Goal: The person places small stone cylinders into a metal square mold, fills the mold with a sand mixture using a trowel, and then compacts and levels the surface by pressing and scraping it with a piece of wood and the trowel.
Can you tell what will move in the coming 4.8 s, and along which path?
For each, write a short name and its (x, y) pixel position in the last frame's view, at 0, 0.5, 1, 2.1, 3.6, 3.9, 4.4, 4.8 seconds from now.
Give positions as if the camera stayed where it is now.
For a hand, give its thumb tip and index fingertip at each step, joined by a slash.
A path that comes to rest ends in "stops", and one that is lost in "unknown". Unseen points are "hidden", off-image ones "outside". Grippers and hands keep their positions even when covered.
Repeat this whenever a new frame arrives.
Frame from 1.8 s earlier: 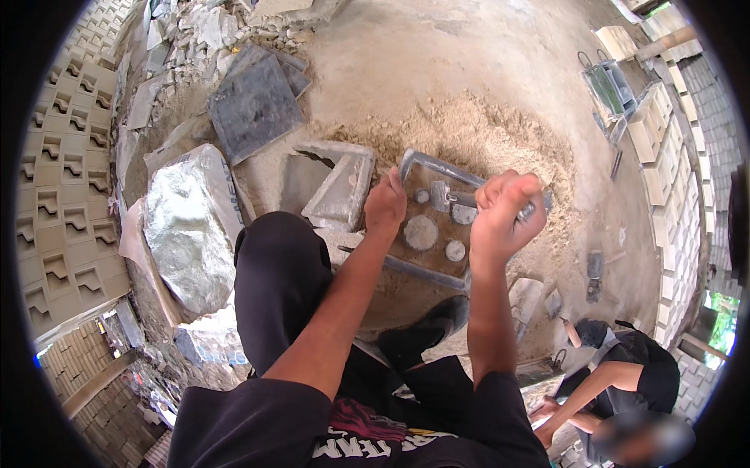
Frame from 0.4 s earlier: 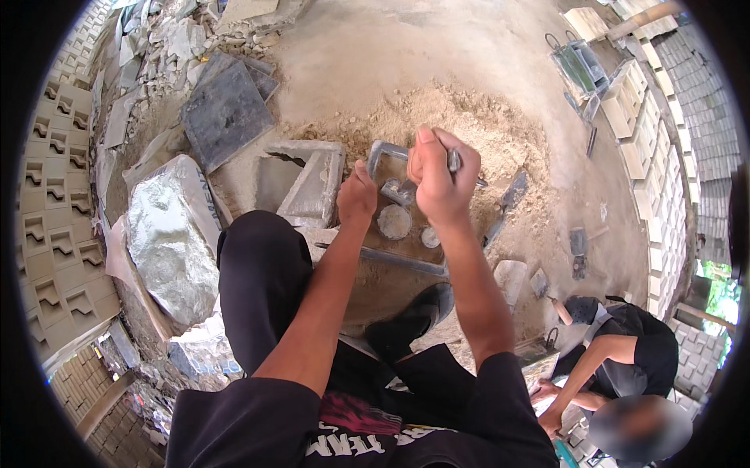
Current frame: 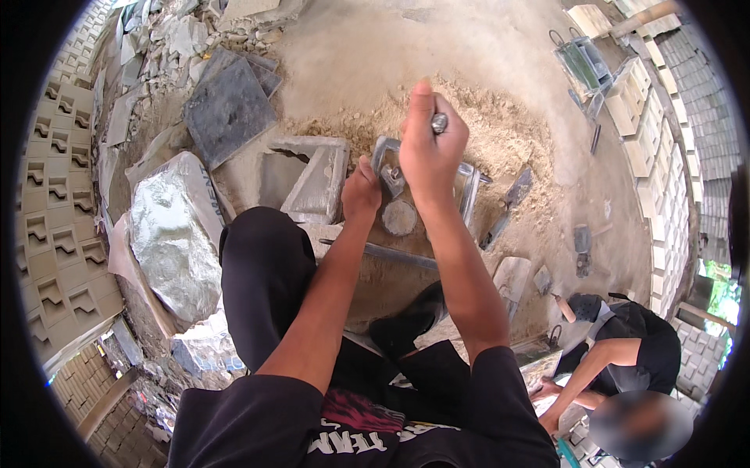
metal tamper with square head: (400, 173) (388, 170) (365, 191) (379, 256) (387, 168) (364, 180) (417, 155) (437, 164)
left hand: (364, 159)/(367, 170) (364, 160)/(368, 175) (357, 157)/(366, 166) (363, 150)/(377, 153) (409, 156)/(398, 185) (395, 145)/(380, 179) (440, 134)/(427, 173) (463, 154)/(447, 177)
right hand: (415, 90)/(417, 133) (404, 112)/(410, 141) (419, 131)/(412, 169) (422, 208)/(404, 224) (462, 211)/(480, 205) (484, 183)/(501, 188) (512, 227)/(529, 231) (529, 233)/(540, 232)

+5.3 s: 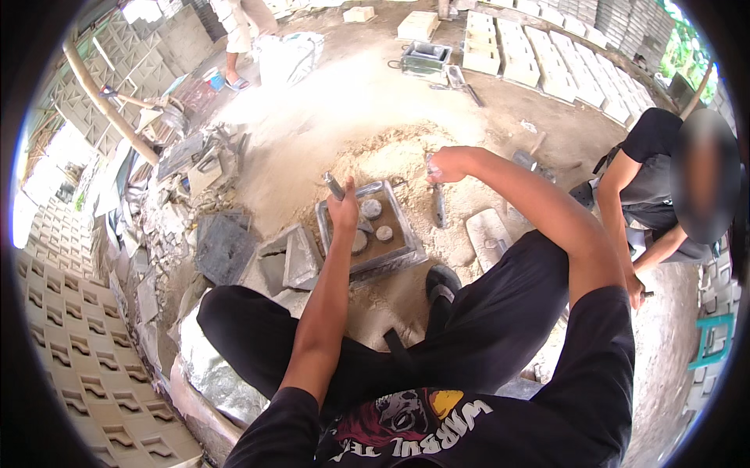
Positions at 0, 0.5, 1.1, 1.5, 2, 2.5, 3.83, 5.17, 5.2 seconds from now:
metal tamper with square head: (341, 195) (346, 195) (349, 192) (346, 190) (358, 189) (360, 197) (365, 205) (366, 198) (367, 195)
left hand: (350, 178)/(351, 200) (352, 175)/(356, 196) (356, 176)/(358, 197) (353, 173)/(356, 192) (361, 155)/(354, 163) (324, 182)/(319, 172) (284, 211)/(280, 208) (276, 214)/(274, 213) (276, 213)/(274, 213)
right hand: (430, 183)/(445, 177) (431, 181)/(446, 175) (422, 182)/(440, 175) (417, 179)/(437, 175) (378, 185)/(385, 157) (332, 158)/(352, 181) (345, 158)/(373, 172) (341, 160)/(364, 181) (343, 156)/(365, 178)

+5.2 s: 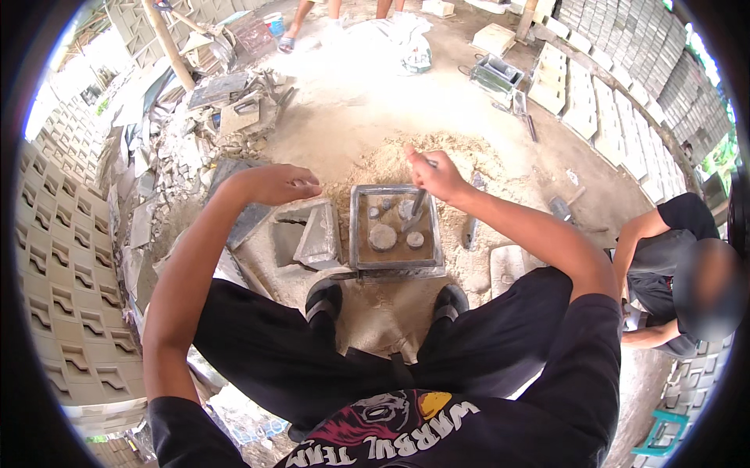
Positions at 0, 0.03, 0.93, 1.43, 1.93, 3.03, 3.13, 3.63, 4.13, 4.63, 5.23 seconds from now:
metal tamper with square head: (418, 201) (420, 199) (413, 209) (416, 209) (423, 201) (425, 197) (422, 199) (424, 211) (425, 206) (421, 203) (404, 195)
left hand: (321, 188)/(314, 184) (321, 187)/(314, 183) (320, 187)/(313, 183) (320, 184)/(313, 179) (320, 183)/(314, 178) (324, 183)/(318, 178) (321, 184)/(316, 179) (320, 186)/(314, 180) (325, 185)/(319, 180) (328, 197)/(323, 192) (335, 199)/(327, 191)
right hand: (406, 153)/(421, 183) (410, 150)/(423, 181) (401, 157)/(425, 183) (401, 165)/(426, 185) (409, 152)/(427, 177) (412, 145)/(427, 176) (411, 144)/(427, 175) (402, 186)/(426, 211) (408, 176)/(417, 198) (416, 154)/(432, 190) (386, 167)/(414, 189)

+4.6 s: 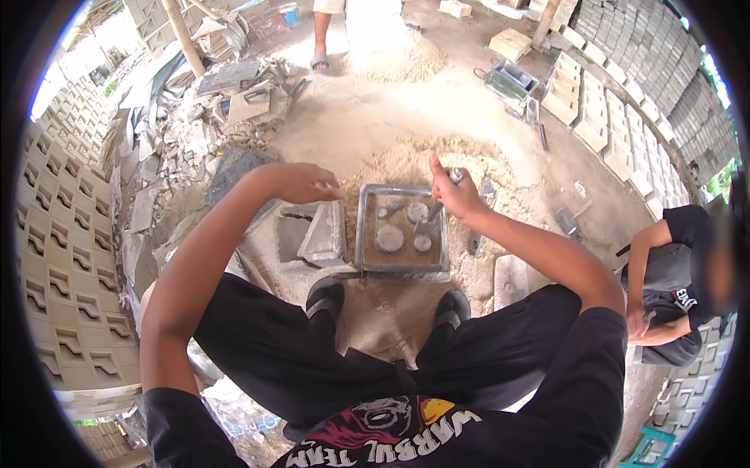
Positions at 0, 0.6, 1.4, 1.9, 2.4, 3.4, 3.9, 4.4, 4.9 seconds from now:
metal tamper with square head: (437, 208) (418, 208) (405, 201) (402, 190) (398, 160) (456, 177) (454, 183) (471, 213) (467, 213)
left hand: (344, 196)/(338, 190) (350, 198)/(341, 189) (354, 199)/(344, 192) (345, 194)/(333, 186) (347, 183)/(336, 177) (368, 183)/(355, 173) (361, 187)/(348, 178) (371, 182)/(359, 166) (388, 202)/(376, 191)
right hand: (436, 159)/(449, 196) (405, 170)/(431, 193) (422, 140)/(432, 170) (392, 130)/(403, 159) (384, 109)/(400, 143) (440, 137)/(454, 165) (446, 131)/(453, 162) (436, 173)/(451, 179) (450, 175)/(462, 185)

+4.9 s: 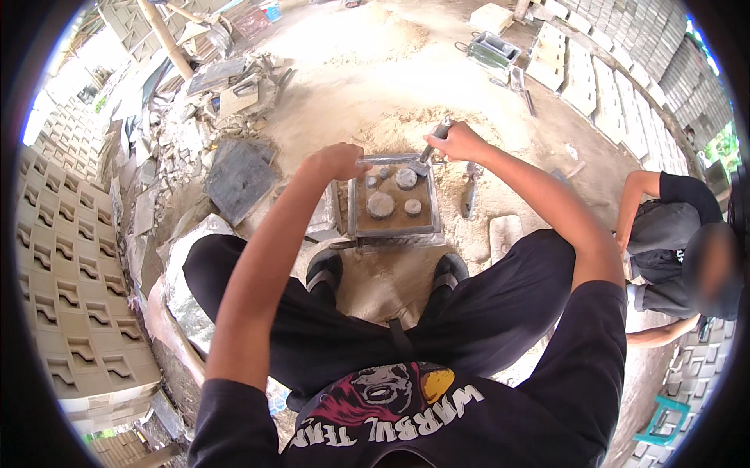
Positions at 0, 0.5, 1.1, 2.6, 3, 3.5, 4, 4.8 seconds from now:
metal tamper with square head: (429, 149) (454, 142) (473, 213) (449, 208) stops
small metal trowel: (471, 184) (471, 184) (471, 184) (450, 189) (451, 190) (468, 184) (440, 205) (433, 200)
left hand: (371, 170)/(359, 162) (373, 203)/(354, 181) (400, 197)/(381, 176) (398, 197)/(382, 175) unknown
right hand: (428, 138)/(442, 147) (466, 115)/(477, 125) (467, 188)/(480, 195) (447, 202)/(458, 201) (443, 201)/(457, 202) (462, 189)/(463, 204) (438, 208)/(447, 220) (436, 225)/(450, 227)

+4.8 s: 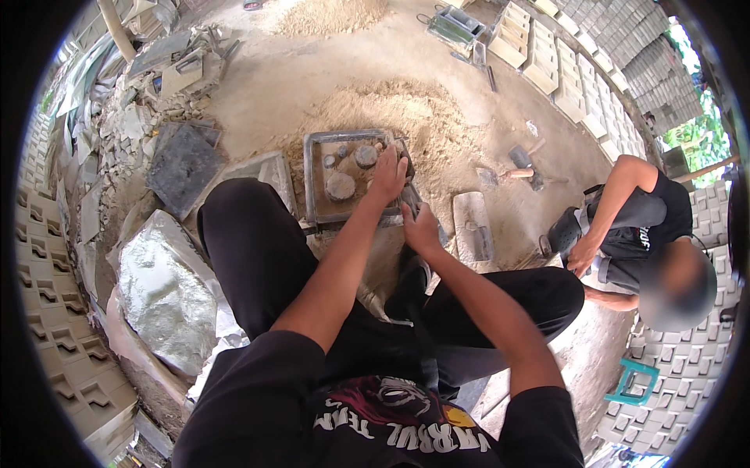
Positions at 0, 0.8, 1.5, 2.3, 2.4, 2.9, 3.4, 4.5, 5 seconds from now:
small metal trowel: (405, 181) (445, 163) (425, 159) (405, 141) (401, 138) (378, 139) (438, 134) (418, 158) (440, 160)
left hand: (407, 160)/(394, 145) (396, 174)/(381, 153) (400, 179)/(386, 153) (345, 127)/(349, 128) (337, 129)/(341, 127) (328, 140)/(320, 131) (358, 148)/(350, 146) (393, 169)/(381, 148) (389, 165)/(377, 146)
right hand: (405, 206)/(419, 207) (444, 167)/(450, 184) (422, 172)/(422, 186) (426, 145)/(432, 165) (420, 144)/(432, 160) (390, 150)/(399, 144) (464, 148)/(474, 144) (418, 157)/(420, 177) (444, 162)/(444, 180)

